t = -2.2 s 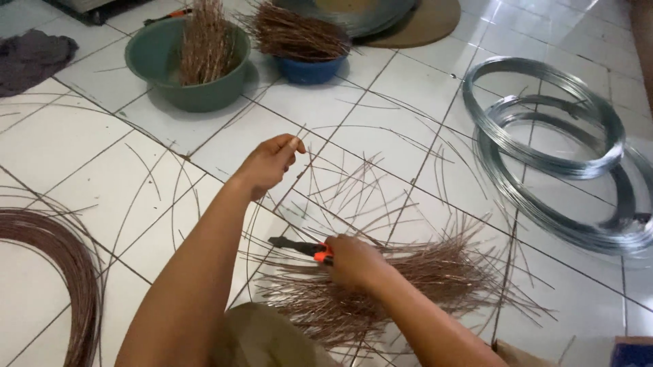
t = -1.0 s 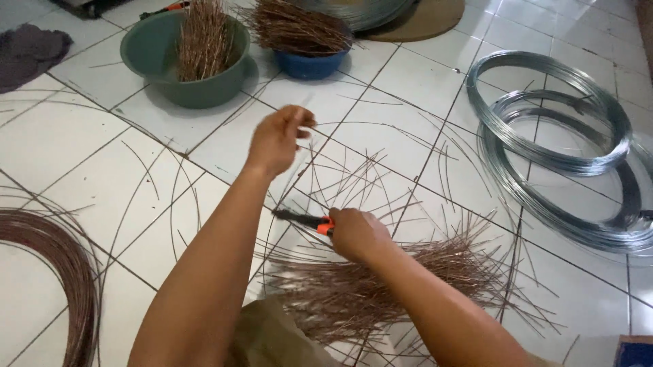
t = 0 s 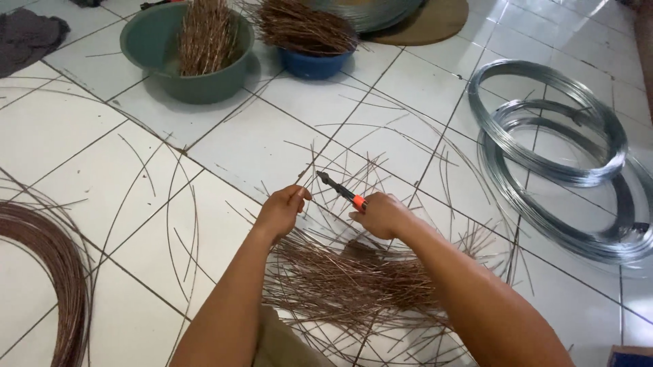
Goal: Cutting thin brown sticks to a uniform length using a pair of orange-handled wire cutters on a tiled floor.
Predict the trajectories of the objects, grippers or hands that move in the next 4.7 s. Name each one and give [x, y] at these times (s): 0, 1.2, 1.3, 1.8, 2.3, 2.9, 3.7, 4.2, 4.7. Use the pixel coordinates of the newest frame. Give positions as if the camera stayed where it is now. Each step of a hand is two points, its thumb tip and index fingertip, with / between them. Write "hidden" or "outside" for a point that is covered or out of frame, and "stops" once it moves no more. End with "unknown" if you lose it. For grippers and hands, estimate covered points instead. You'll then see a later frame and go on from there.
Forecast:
orange-handled wire cutters: [351, 197] [331, 238] [330, 237] [327, 235] [331, 224] [350, 187] [397, 224] [391, 244] [349, 227]
few thin brown sticks: [303, 188] [284, 113] [285, 113] [295, 117] [227, 124] [299, 187] [283, 154] [246, 83] [271, 96]
left hand: [298, 191]/[309, 202] [282, 116]/[300, 127] [282, 116]/[302, 128] [292, 119]/[311, 132] [228, 123]/[244, 114] [297, 193]/[313, 196] [282, 156]/[299, 168] [241, 78]/[266, 94] [266, 96]/[291, 111]
right hand: [355, 216]/[365, 216] [362, 252]/[352, 233] [361, 250]/[350, 232] [358, 244]/[347, 228] [361, 235]/[356, 224] [373, 204]/[373, 197] [405, 240]/[414, 237] [405, 267]/[410, 249] [375, 240]/[373, 217]

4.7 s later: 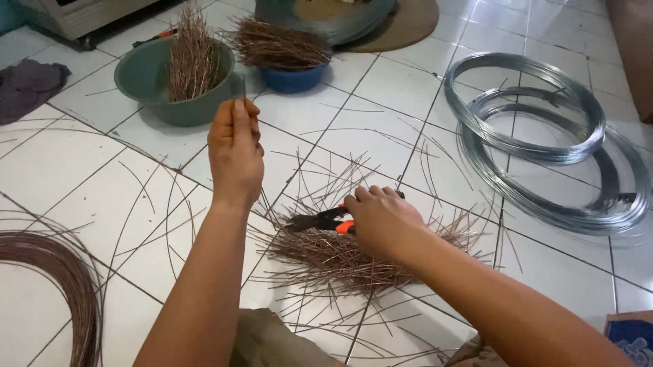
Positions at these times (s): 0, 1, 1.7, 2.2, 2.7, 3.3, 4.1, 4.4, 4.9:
orange-handled wire cutters: [333, 219] [333, 195] [340, 173] [355, 180] [372, 215] [356, 221] [353, 202] [347, 175] [350, 172]
few thin brown sticks: [240, 104] [245, 171] [297, 192] [305, 196] [259, 146] [255, 127] [239, 164] [303, 199] [306, 197]
left hand: [235, 105]/[260, 115] [241, 165]/[261, 159] [294, 197]/[315, 204] [304, 202]/[321, 210] [258, 149]/[281, 155] [254, 130]/[278, 138] [239, 162]/[260, 153] [302, 207]/[323, 200] [306, 205]/[326, 210]
right hand: [357, 228]/[355, 208] [367, 197]/[363, 188] [360, 186]/[370, 180] [374, 190]/[387, 192] [392, 224]/[397, 215] [386, 219]/[375, 199] [386, 193]/[380, 179] [389, 173]/[377, 159] [385, 179]/[385, 172]

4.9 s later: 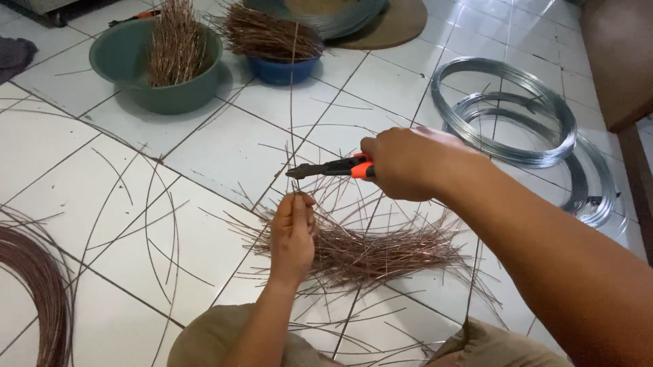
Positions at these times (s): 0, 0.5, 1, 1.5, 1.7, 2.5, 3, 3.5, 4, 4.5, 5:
orange-handled wire cutters: [345, 167] [356, 165] [375, 214] [363, 219] [362, 218] [355, 164] [349, 165] [362, 158] [390, 211] [379, 223] [378, 215]
few thin brown sticks: [297, 192] [297, 185] [266, 139] [267, 122] [268, 121] [313, 198] [298, 189] [301, 176] [273, 147] [287, 133] [280, 125]
left hand: [297, 199]/[317, 205] [294, 192]/[313, 198] [267, 144]/[290, 151] [267, 128]/[290, 130] [266, 126]/[292, 128] [313, 204]/[333, 199] [297, 194]/[319, 194] [298, 181]/[318, 190] [272, 150]/[295, 150] [284, 139]/[308, 138] [276, 127]/[300, 122]
right hand: [379, 175]/[379, 169] [375, 176]/[390, 179] [410, 218]/[403, 203] [396, 215]/[387, 198] [395, 212]/[387, 198] [406, 163]/[394, 150] [394, 175]/[385, 169] [387, 168]/[402, 173] [423, 215]/[411, 205] [409, 219]/[401, 205] [407, 203]/[401, 194]

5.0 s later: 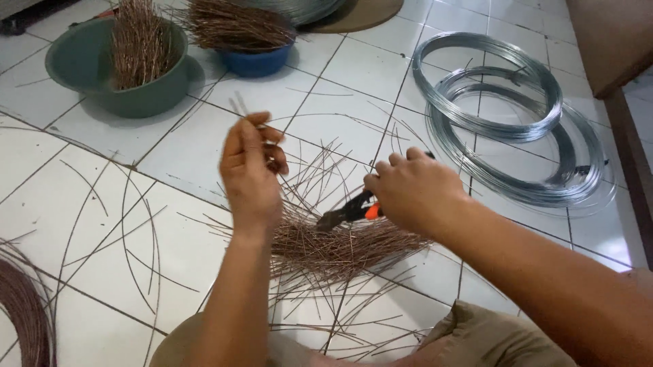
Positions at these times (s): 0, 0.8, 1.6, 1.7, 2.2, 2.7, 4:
orange-handled wire cutters: [360, 207] [327, 159] [348, 154] [358, 157] [360, 213] [349, 213] [339, 146]
few thin brown sticks: [245, 120] [281, 184] [280, 173] [260, 162] [230, 126] [236, 124] [286, 174]
left hand: [240, 123]/[267, 116] [283, 190]/[305, 188] [281, 179]/[302, 181] [258, 169]/[281, 168] [231, 130]/[255, 129] [234, 127]/[260, 125] [285, 179]/[305, 171]
right hand: [389, 193]/[382, 183] [358, 166]/[362, 161] [368, 171]/[389, 173] [377, 170]/[392, 176] [390, 211]/[381, 193] [380, 208]/[370, 191] [381, 158]/[376, 146]

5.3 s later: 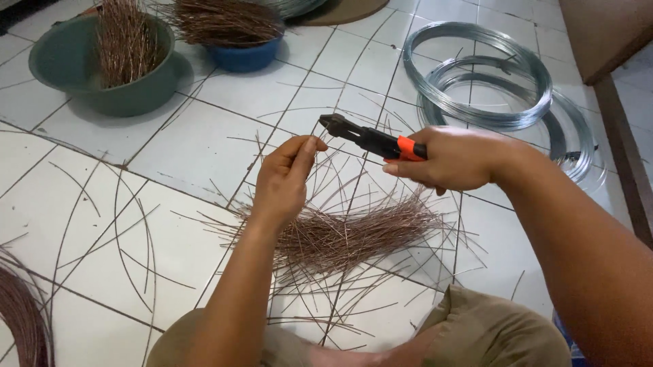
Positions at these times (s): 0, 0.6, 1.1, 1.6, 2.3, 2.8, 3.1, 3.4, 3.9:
orange-handled wire cutters: [388, 145] [364, 251] [334, 256] [328, 248] [364, 201] [371, 184] [367, 191] [363, 198] [374, 204]
few thin brown sticks: [313, 138] [294, 101] [303, 113] [314, 116] [285, 171] [319, 193] [317, 193] stops
left hand: [310, 142]/[326, 150] [292, 104]/[310, 106] [302, 118]/[318, 124] [310, 120]/[326, 128] [283, 165]/[299, 168] [317, 198]/[331, 197] [314, 197]/[331, 198] [311, 196]/[325, 200] [312, 194]/[324, 204]
right hand: [391, 168]/[417, 182] [363, 271]/[371, 261] [353, 272]/[352, 252] [343, 265]/[343, 237] [384, 215]/[382, 209] [380, 195]/[385, 193] [378, 206]/[382, 204] [370, 215]/[377, 214] [376, 220]/[390, 226]

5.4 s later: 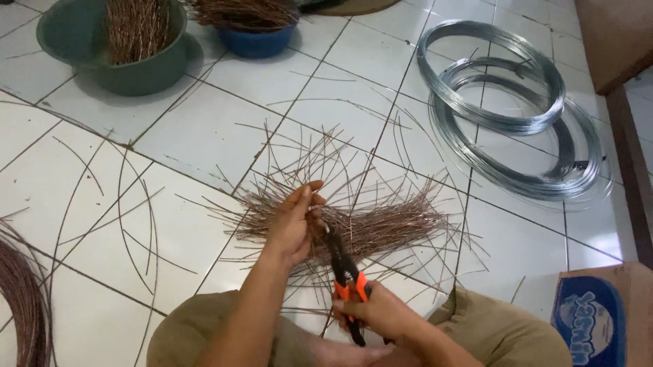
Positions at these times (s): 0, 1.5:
orange-handled wire cutters: [346, 277] [360, 273]
right hand: [338, 306]/[338, 308] [355, 293]/[365, 296]

